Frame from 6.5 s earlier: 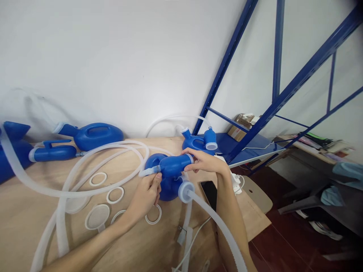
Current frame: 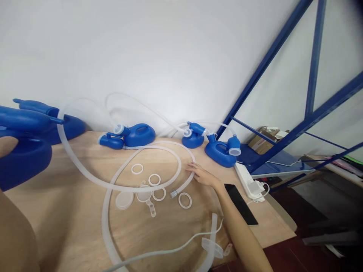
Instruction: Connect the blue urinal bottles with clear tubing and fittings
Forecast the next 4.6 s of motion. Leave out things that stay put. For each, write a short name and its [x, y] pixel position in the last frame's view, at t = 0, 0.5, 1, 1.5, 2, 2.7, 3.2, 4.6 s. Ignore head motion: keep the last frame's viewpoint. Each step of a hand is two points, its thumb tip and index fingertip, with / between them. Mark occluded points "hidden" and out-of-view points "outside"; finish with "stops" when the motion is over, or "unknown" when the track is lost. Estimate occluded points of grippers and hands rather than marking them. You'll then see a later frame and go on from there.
blue urinal bottle with receiver cup: hidden hidden [129, 158] [132, 157] [138, 156] [144, 155] [148, 154] [154, 162]
white plastic ring: [159, 193] [159, 193] [170, 155] [172, 151] [177, 151] [179, 150] [182, 150] [188, 139]
right hand: [196, 175]/[184, 169] [160, 181]/[154, 172] [166, 159]/[163, 151] [164, 157]/[165, 142] [164, 153]/[169, 141] [169, 151]/[172, 135] [166, 152]/[177, 131] [175, 150]/[188, 133]

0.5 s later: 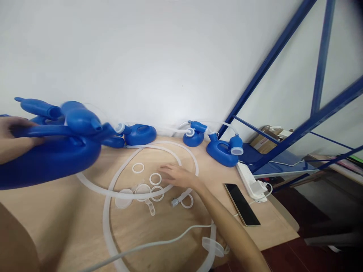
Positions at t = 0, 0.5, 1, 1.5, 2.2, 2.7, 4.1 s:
blue urinal bottle with receiver cup: hidden [130, 157] [133, 156] [139, 155] [145, 154] [149, 153] [156, 161]
white plastic ring: [157, 193] [172, 154] [174, 150] [179, 150] [181, 149] [185, 149] [191, 138]
right hand: [162, 180]/[156, 171] [167, 159]/[165, 150] [166, 156]/[166, 141] [165, 152]/[171, 140] [171, 151]/[174, 134] [168, 151]/[178, 130] [177, 149]/[190, 132]

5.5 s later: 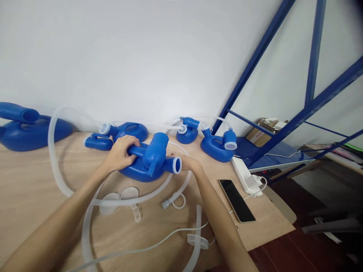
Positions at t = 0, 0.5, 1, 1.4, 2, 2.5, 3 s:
blue urinal bottle with receiver cup: [146, 162] [157, 164] [153, 167] [154, 169] [154, 166] stops
white plastic ring: [178, 165] [183, 170] [166, 178] stops
white plastic ring: hidden [188, 142] [173, 145] [174, 150] stops
left hand: [134, 153]/[138, 148] [147, 155]/[154, 151] [145, 149]/[148, 146] [166, 160]/[167, 143] [164, 160]/[166, 141] [163, 161]/[165, 140] unknown

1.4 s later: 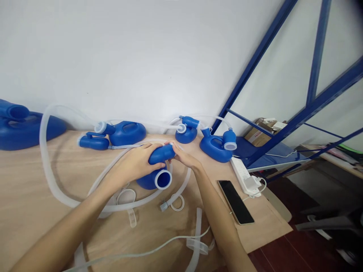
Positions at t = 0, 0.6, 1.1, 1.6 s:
right hand: [170, 143]/[162, 143] [165, 156]/[160, 142] [159, 156]/[158, 140] [164, 158]/[163, 135]

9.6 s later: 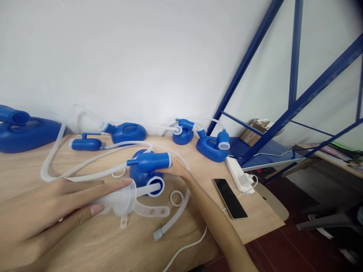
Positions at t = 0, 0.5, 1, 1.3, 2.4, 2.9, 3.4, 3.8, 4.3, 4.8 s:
blue urinal bottle with receiver cup: [146, 171] [152, 172] [157, 171] [164, 172] [167, 172] [169, 173] stops
clear tube with cap fitting: hidden hidden [75, 169] [80, 164] [81, 162] [89, 159] [94, 156] [98, 154] [101, 153] [92, 158]
white plastic ring: [169, 160] [172, 167] [166, 171] [169, 173] [169, 174] [170, 173] [180, 175] [181, 176] [177, 177] [176, 176]
right hand: [155, 171]/[151, 156] [158, 184]/[157, 156] [156, 175]/[158, 151] [164, 173]/[160, 156] [168, 171]/[159, 159] [168, 173]/[164, 160] [174, 170]/[167, 158] [174, 170]/[169, 158] [173, 171]/[169, 159] [172, 170]/[168, 156]

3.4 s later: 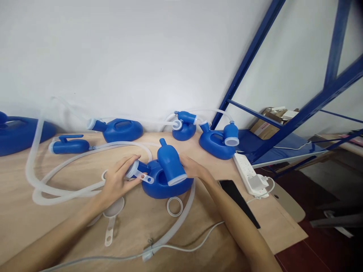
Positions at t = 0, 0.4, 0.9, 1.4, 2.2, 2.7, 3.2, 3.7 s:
clear tube with cap fitting: [64, 164] [67, 162] [72, 160] [63, 165] [66, 165] [66, 167] [63, 166] [62, 166]
left hand: [143, 172]/[140, 156] [150, 172]/[146, 162] [148, 168]/[143, 162] [148, 157]/[137, 164] [152, 165]/[149, 167] [150, 165]/[149, 168] [150, 169]/[149, 169] [152, 164]/[147, 167]

